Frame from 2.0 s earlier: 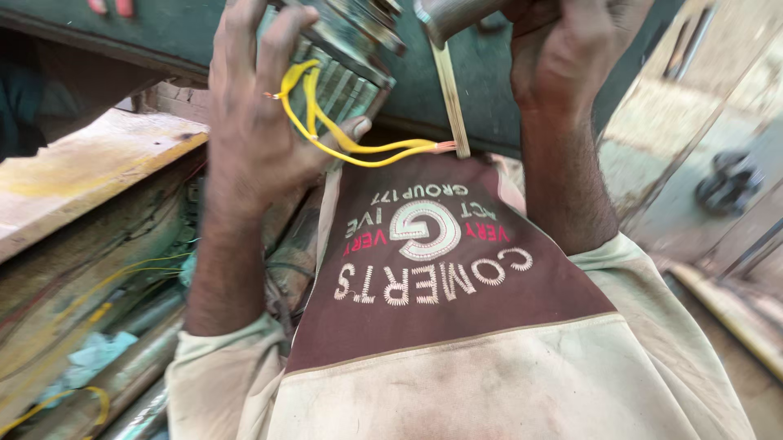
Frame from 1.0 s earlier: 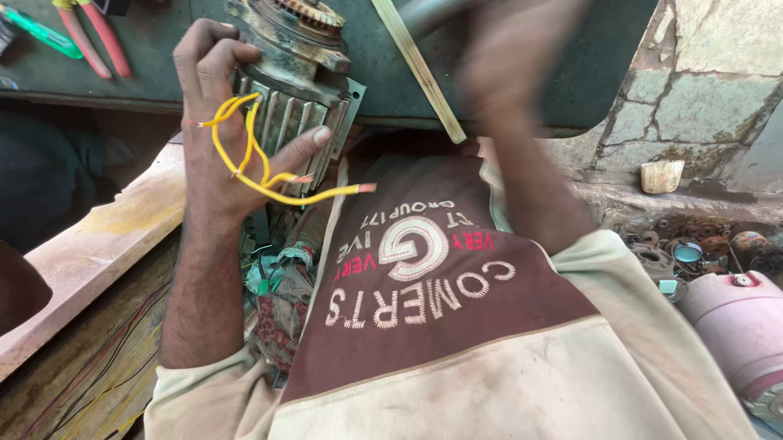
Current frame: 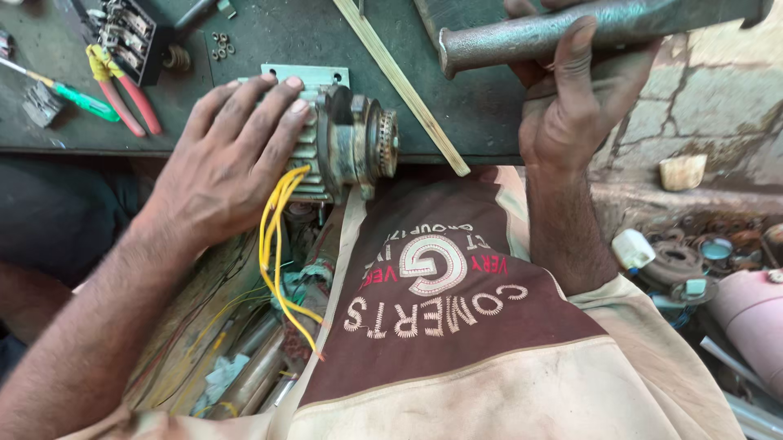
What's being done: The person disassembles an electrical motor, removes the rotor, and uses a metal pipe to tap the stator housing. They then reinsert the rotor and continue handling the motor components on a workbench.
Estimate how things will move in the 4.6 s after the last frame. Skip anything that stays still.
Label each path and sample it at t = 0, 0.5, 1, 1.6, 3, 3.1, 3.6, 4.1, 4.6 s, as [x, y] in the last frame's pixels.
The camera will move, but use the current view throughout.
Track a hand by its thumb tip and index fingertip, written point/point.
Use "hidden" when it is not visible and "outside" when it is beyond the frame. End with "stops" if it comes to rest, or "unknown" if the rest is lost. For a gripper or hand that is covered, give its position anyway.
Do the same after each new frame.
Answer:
finned electric motor with yellow wires: [312, 141] [312, 163] [311, 169] [317, 160] [319, 133] [318, 133] [316, 127] [312, 127] [306, 101]
metal pipe with flattened end: [599, 27] [477, 82] [459, 63] [486, 46] [583, 159] [564, 179] [487, 166] [473, 179] [482, 178]
left hand: [288, 161]/[302, 102] [308, 177]/[314, 137] [310, 187]/[313, 154] [318, 179]/[316, 151] [332, 169]/[336, 89] [322, 188]/[332, 94] [304, 173]/[314, 86] [302, 172]/[306, 90] [329, 176]/[303, 58]
right hand: [578, 45]/outside [532, 79]/[537, 47] [478, 53]/[507, 21] [460, 67]/[502, 30] [583, 172]/[641, 141] [552, 183]/[600, 160] [497, 165]/[510, 149] [494, 178]/[539, 171] [482, 166]/[510, 162]

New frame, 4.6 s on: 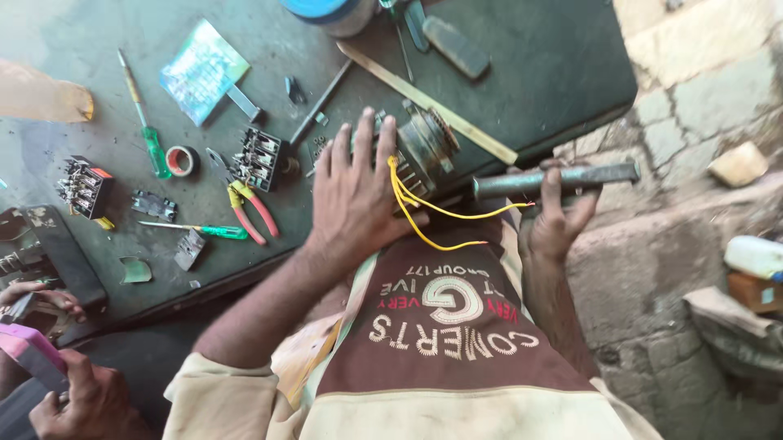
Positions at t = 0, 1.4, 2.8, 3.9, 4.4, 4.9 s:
finned electric motor with yellow wires: [391, 153] [343, 151] [333, 161] [400, 158] [399, 165] [421, 174]
metal pipe with flattened end: [557, 180] [620, 78] [500, 51] [524, 68] [572, 36] [509, 65]
left hand: [423, 219]/[386, 113] [354, 166]/[326, 99] [321, 156]/[304, 112] [423, 189]/[367, 106] [446, 188]/[369, 134] [466, 190]/[384, 140]
right hand: [552, 167]/[574, 156] [600, 96]/[627, 53] [483, 62]/[516, 27] [528, 59]/[541, 16] [600, 24]/outside [533, 45]/[547, 6]

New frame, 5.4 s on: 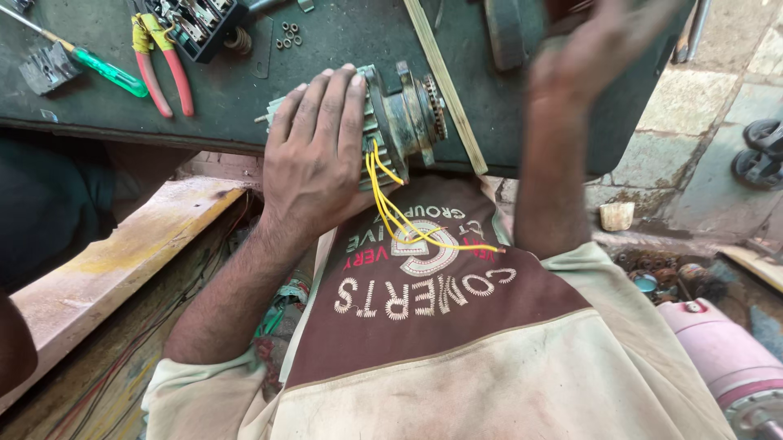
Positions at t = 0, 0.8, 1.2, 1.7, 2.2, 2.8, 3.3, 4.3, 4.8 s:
finned electric motor with yellow wires: [361, 125] [366, 126] [399, 89] [399, 54] [396, 50] [417, 37] [430, 18] [429, 40] [410, 58]
metal pipe with flattened end: [547, 17] [596, 19] outside outside outside stops
left hand: [406, 162]/[351, 78] [405, 162]/[360, 76] [422, 135]/[396, 35] [432, 102]/outside [421, 85]/outside [469, 89]/outside [486, 47]/[524, 10] outside outside

